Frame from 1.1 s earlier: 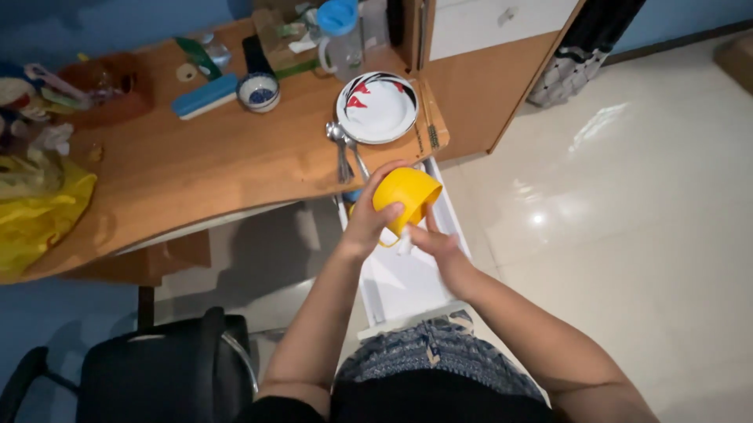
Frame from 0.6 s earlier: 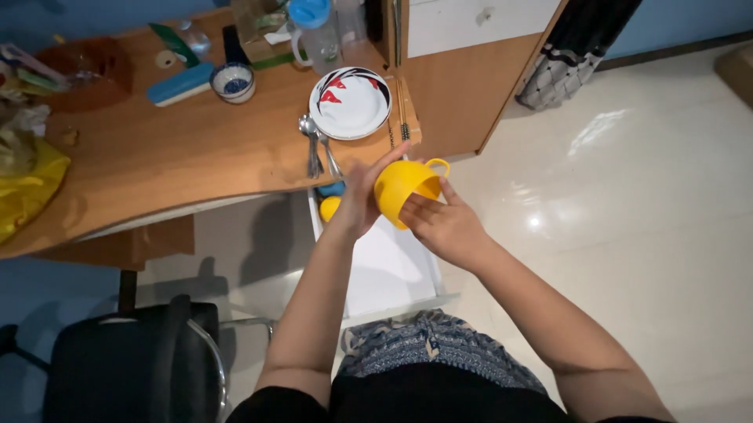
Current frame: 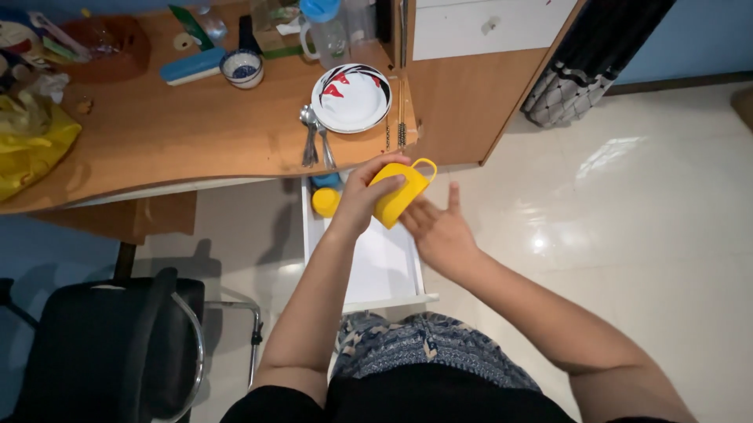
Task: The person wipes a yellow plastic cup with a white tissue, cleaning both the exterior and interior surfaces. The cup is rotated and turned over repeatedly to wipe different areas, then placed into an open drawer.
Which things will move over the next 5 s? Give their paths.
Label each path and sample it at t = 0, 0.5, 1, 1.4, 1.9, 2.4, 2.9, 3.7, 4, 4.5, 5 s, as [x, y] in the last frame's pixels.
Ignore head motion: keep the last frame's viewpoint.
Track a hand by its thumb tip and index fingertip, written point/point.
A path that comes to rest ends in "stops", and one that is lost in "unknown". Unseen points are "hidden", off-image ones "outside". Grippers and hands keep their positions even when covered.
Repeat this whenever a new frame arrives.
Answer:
yellow plastic cup with handle: [399, 193] [390, 195] [369, 188] [290, 195] [247, 200] [267, 199] [262, 195] [342, 172] [378, 176] [395, 189] [366, 191]
white tissue: hidden [395, 235] [389, 209] [359, 215] [323, 223] [288, 231] [285, 225] [358, 227] [383, 227] [377, 227] [371, 227]
left hand: [403, 178]/[405, 159] [392, 184]/[391, 163] [355, 196]/[365, 158] [278, 162]/[301, 159] [228, 169]/[258, 167] [226, 193]/[260, 171] [256, 176]/[275, 172] [336, 155]/[348, 145] [368, 165]/[381, 151] [375, 173]/[380, 148] [366, 181]/[364, 166]
right hand: [426, 229]/[398, 208] [405, 262]/[383, 226] [390, 222]/[370, 203] [306, 238]/[305, 223] [233, 260]/[259, 216] [278, 239]/[279, 241] [320, 235]/[292, 196] [343, 256]/[341, 206] [396, 220]/[384, 197] [388, 225]/[390, 220] [384, 225]/[369, 222]

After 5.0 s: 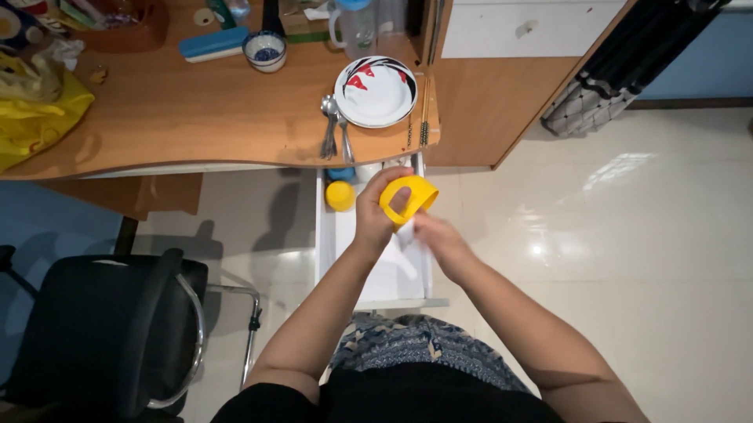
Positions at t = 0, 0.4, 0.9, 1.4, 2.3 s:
yellow plastic cup with handle: [409, 197] [382, 194] [338, 181] [308, 189] [298, 177]
white tissue: [407, 233] [391, 235] [355, 197] [290, 219] [316, 191]
left hand: [412, 187]/[410, 171] [384, 191]/[381, 166] [320, 206]/[323, 182] [303, 167]/[319, 162] [288, 155]/[304, 153]
right hand: [422, 232]/[404, 227] [414, 224]/[390, 230] [349, 196]/[341, 192] [282, 230]/[289, 221] [351, 175]/[318, 171]

